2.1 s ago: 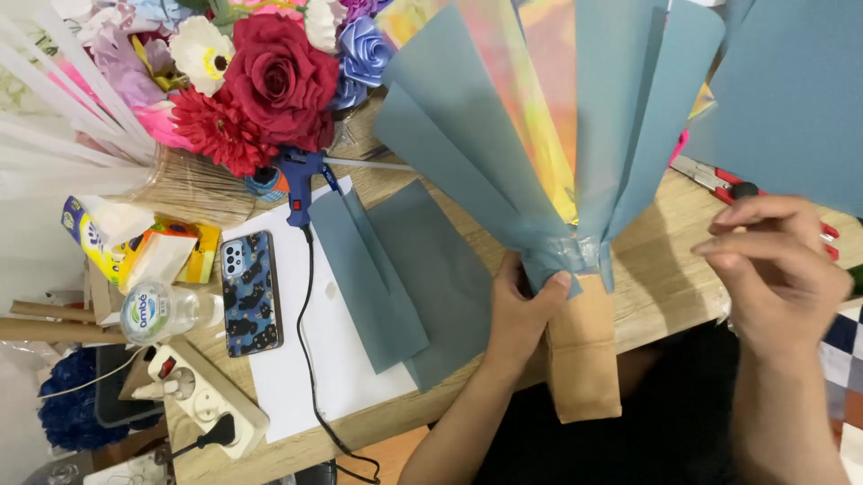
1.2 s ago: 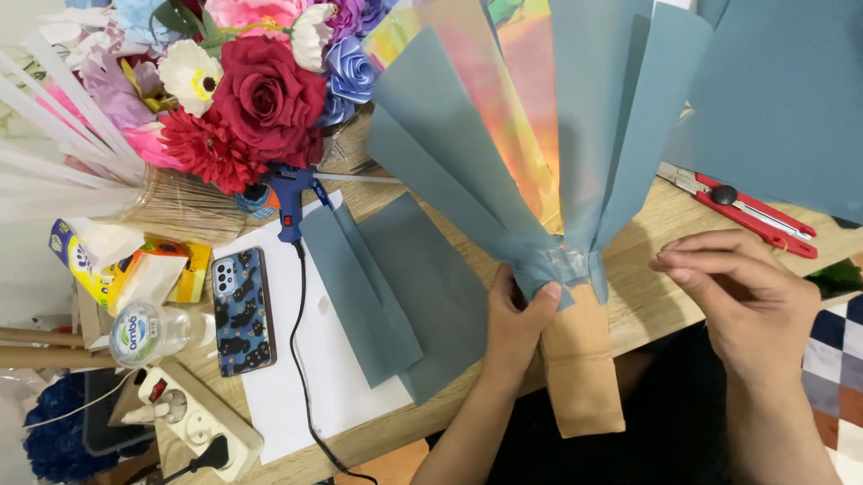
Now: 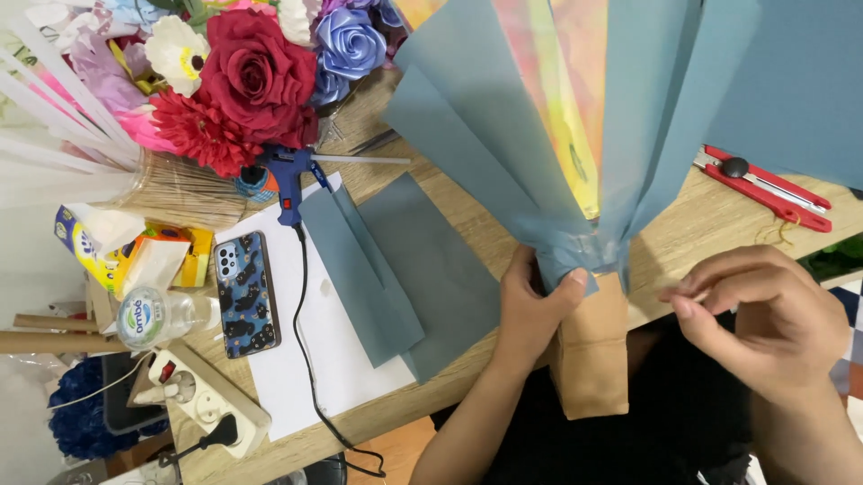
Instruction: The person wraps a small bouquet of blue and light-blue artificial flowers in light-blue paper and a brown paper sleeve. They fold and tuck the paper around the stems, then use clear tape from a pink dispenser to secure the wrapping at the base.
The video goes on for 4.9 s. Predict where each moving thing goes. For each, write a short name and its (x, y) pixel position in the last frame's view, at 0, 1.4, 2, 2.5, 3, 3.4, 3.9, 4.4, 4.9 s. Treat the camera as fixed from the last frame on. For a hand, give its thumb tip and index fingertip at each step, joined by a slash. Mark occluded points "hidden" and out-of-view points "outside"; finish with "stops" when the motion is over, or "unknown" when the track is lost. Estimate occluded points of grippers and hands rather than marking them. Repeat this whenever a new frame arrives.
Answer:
blue flower bouquet in paper wrap: (580, 189) (612, 186) (614, 188) (617, 190) (616, 197) (611, 198) (617, 199) (621, 200) (605, 199)
strip of clear tape: (666, 298) (605, 295) (614, 309) (618, 320) (635, 321) (624, 287) (617, 280) hidden hidden
left hand: (578, 274)/(568, 255) (616, 281)/(594, 253) (608, 280)/(586, 241) (609, 287)/(588, 253) (617, 293)/(584, 276) (612, 294)/(580, 273) (616, 293)/(585, 266) (618, 297)/(585, 277) (605, 301)/(561, 290)
right hand: (675, 302)/(707, 308) (654, 345)/(597, 330) (638, 316)/(624, 295) (635, 347)/(623, 331) (661, 354)/(660, 337) (637, 299)/(651, 279) (626, 287)/(665, 274) (617, 280)/(688, 283) (603, 284)/(683, 284)

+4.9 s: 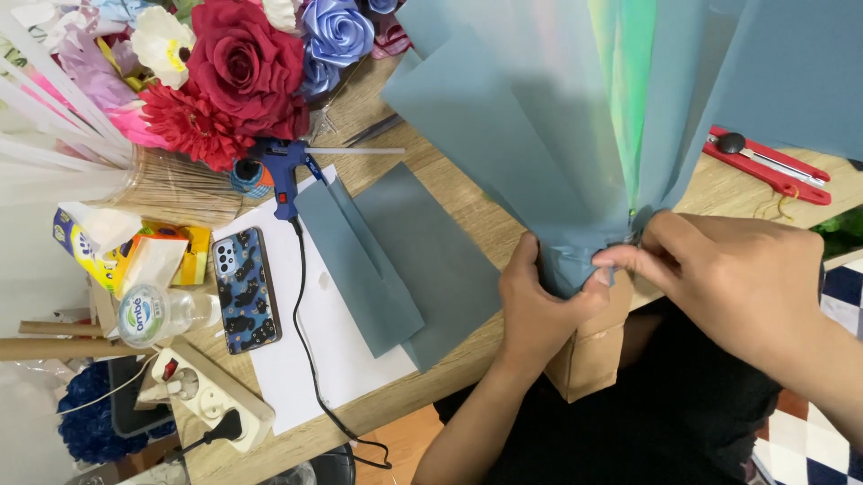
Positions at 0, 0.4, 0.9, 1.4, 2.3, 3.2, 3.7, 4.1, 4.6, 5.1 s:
blue flower bouquet in paper wrap: (600, 175) (609, 181) (586, 180) (592, 172) (641, 239) (625, 241) (590, 224) (617, 228) (594, 226) (624, 229)
left hand: (602, 277)/(558, 268) (607, 283)/(579, 251) (598, 272)/(576, 232) (616, 298)/(567, 210) (619, 341)/(552, 263) (605, 346)/(575, 279) (603, 329)/(556, 275) (625, 328)/(582, 284) (623, 325)/(574, 265) (630, 339)/(599, 269)
right hand: (601, 261)/(681, 257) (611, 257)/(694, 269) (673, 254)/(591, 252) (603, 356)/(660, 208) (850, 126)/(853, 138) (796, 182)/(782, 168) (657, 322)/(654, 295) (616, 341)/(614, 316) (608, 341)/(625, 290) (611, 350)/(645, 292)

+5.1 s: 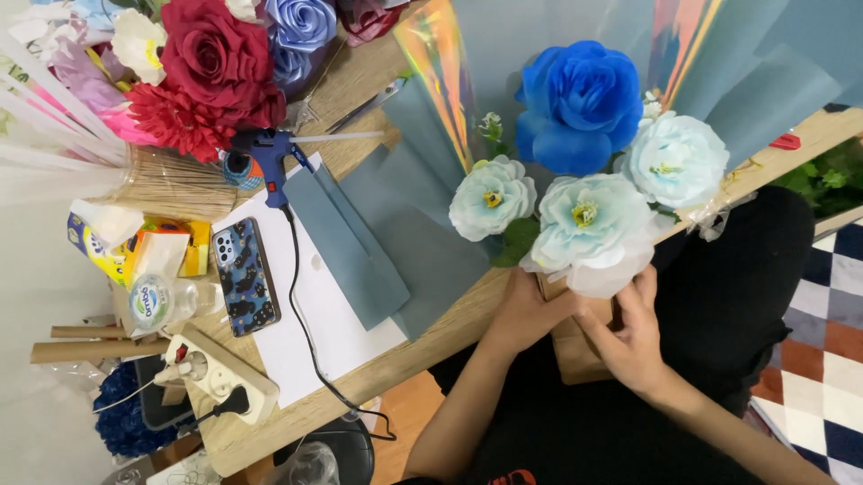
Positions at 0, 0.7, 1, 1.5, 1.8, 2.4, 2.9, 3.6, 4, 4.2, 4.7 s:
blue flower bouquet in paper wrap: (583, 189) (578, 184) (555, 177) (586, 166) (606, 167) (556, 167) (556, 170) (538, 164) (560, 164) (531, 147) (520, 140)
left hand: (592, 293)/(562, 230) (593, 293)/(530, 281) (610, 290)/(513, 222) (612, 264)/(528, 221) (625, 266)/(533, 225) (518, 242)/(472, 183) (526, 238)/(472, 187) (519, 229)/(459, 183) (547, 230)/(461, 184) (523, 222)/(452, 177) (532, 206)/(487, 172)
right hand: (580, 307)/(606, 248) (591, 308)/(623, 251) (566, 308)/(609, 253) (562, 313)/(618, 251) (565, 319)/(599, 255) (699, 233)/(692, 218) (682, 230)/(691, 224) (694, 202)/(706, 199) (716, 211)/(720, 211) (782, 177)/(771, 165) (631, 203)/(631, 174)

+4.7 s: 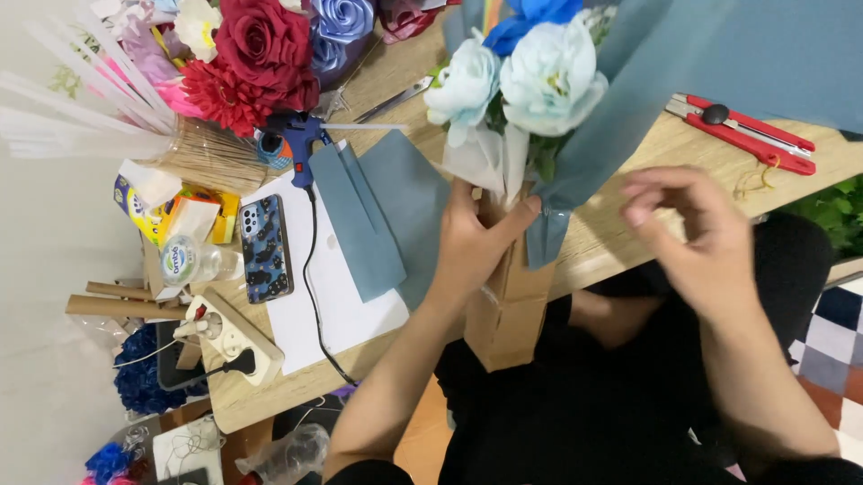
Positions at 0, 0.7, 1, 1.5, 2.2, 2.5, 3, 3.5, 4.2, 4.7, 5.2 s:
blue flower bouquet in paper wrap: (533, 141) (474, 144) (433, 145) (425, 142) stops
strip of clear tape: hidden hidden (621, 47) (618, 51) (625, 177) (618, 169) (614, 113) (618, 102) (609, 108) (607, 176) hidden
left hand: (533, 201)/(498, 169) (479, 188)/(426, 176) (452, 178)/(396, 174) (605, 100)/(600, 58) (589, 118)/(575, 110) (623, 166)/(618, 163) (604, 166)/(601, 172) (599, 166)/(593, 177) (580, 172)/(576, 181) (532, 210)/(526, 218) (496, 319)/(504, 309)
right hand: (631, 209)/(635, 182) (619, 95)/(640, 63) (639, 40)/(627, 54) (639, 56)/(628, 62) (634, 165)/(633, 176) (618, 173)/(613, 185) (630, 107)/(616, 120) (628, 96)/(623, 110) (620, 101)/(614, 116) (642, 165)/(620, 172) (522, 318)/(501, 249)

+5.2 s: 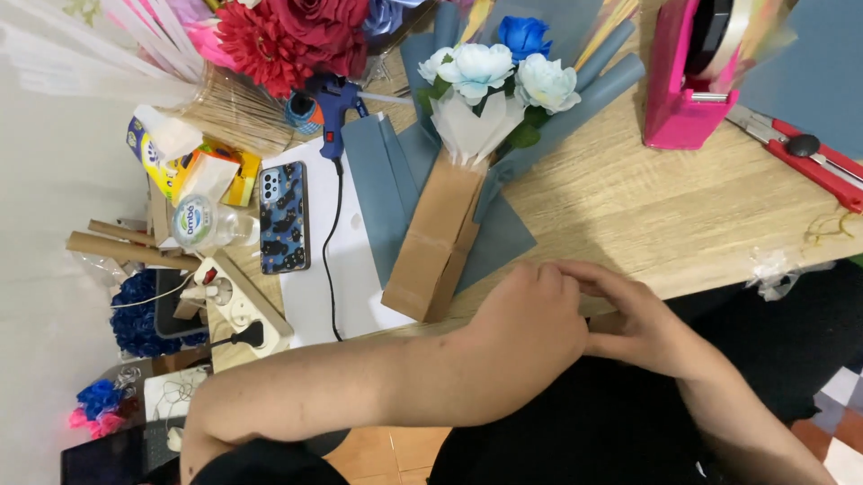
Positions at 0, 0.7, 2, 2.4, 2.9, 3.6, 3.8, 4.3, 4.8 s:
blue flower bouquet in paper wrap: (479, 135) (479, 135) (479, 135) (479, 135) (484, 129) (532, 122) (569, 126) (568, 140) (574, 141)
strip of clear tape: hidden hidden (542, 235) (523, 181) (513, 184) (556, 188) (576, 200) (579, 202) (586, 204)
left hand: (535, 339)/(544, 329) (549, 278)/(526, 293) (530, 224)/(513, 227) (511, 167)/(485, 169) (508, 177)/(483, 180) (539, 194)/(506, 197) (548, 198)/(530, 195) (553, 200)/(528, 196) (564, 204)/(540, 206)
right hand: (567, 345)/(551, 265) (576, 281)/(526, 235) (558, 240)/(557, 233) (529, 189)/(531, 189) (524, 183)/(521, 184) (581, 194)/(594, 189) (600, 202)/(608, 205) (610, 200)/(622, 208) (613, 196)/(625, 219)

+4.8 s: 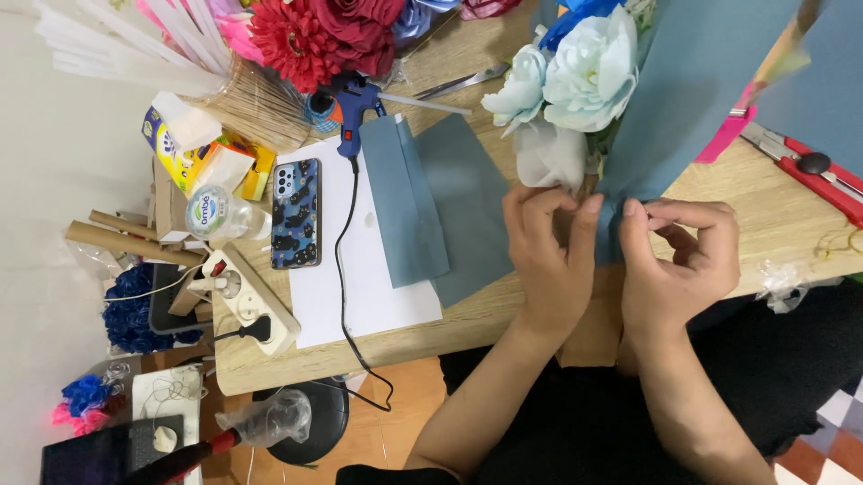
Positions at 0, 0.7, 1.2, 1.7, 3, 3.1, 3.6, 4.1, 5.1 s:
blue flower bouquet in paper wrap: (604, 141) (651, 149) (678, 146) (684, 139) (710, 151) (710, 151) (716, 144) (718, 140) (731, 137)
strip of clear tape: (614, 203) (642, 217) (674, 220) (673, 222) (689, 231) (690, 229) (683, 227) (683, 224) (691, 223)
left hand: (594, 202)/(569, 203) (622, 215)/(608, 221) (659, 219)/(640, 227) (654, 216)/(635, 235) (663, 222)/(638, 177) (666, 220)/(649, 185) (649, 222)/(616, 210) (641, 209)/(621, 175) (642, 220)/(632, 228)
right hand: (639, 197)/(651, 219) (671, 205)/(691, 225) (698, 209)/(723, 236) (697, 211)/(724, 238) (730, 218)/(763, 247) (733, 217)/(764, 245) (732, 217)/(762, 241) (736, 215)/(763, 243) (739, 214)/(764, 240)

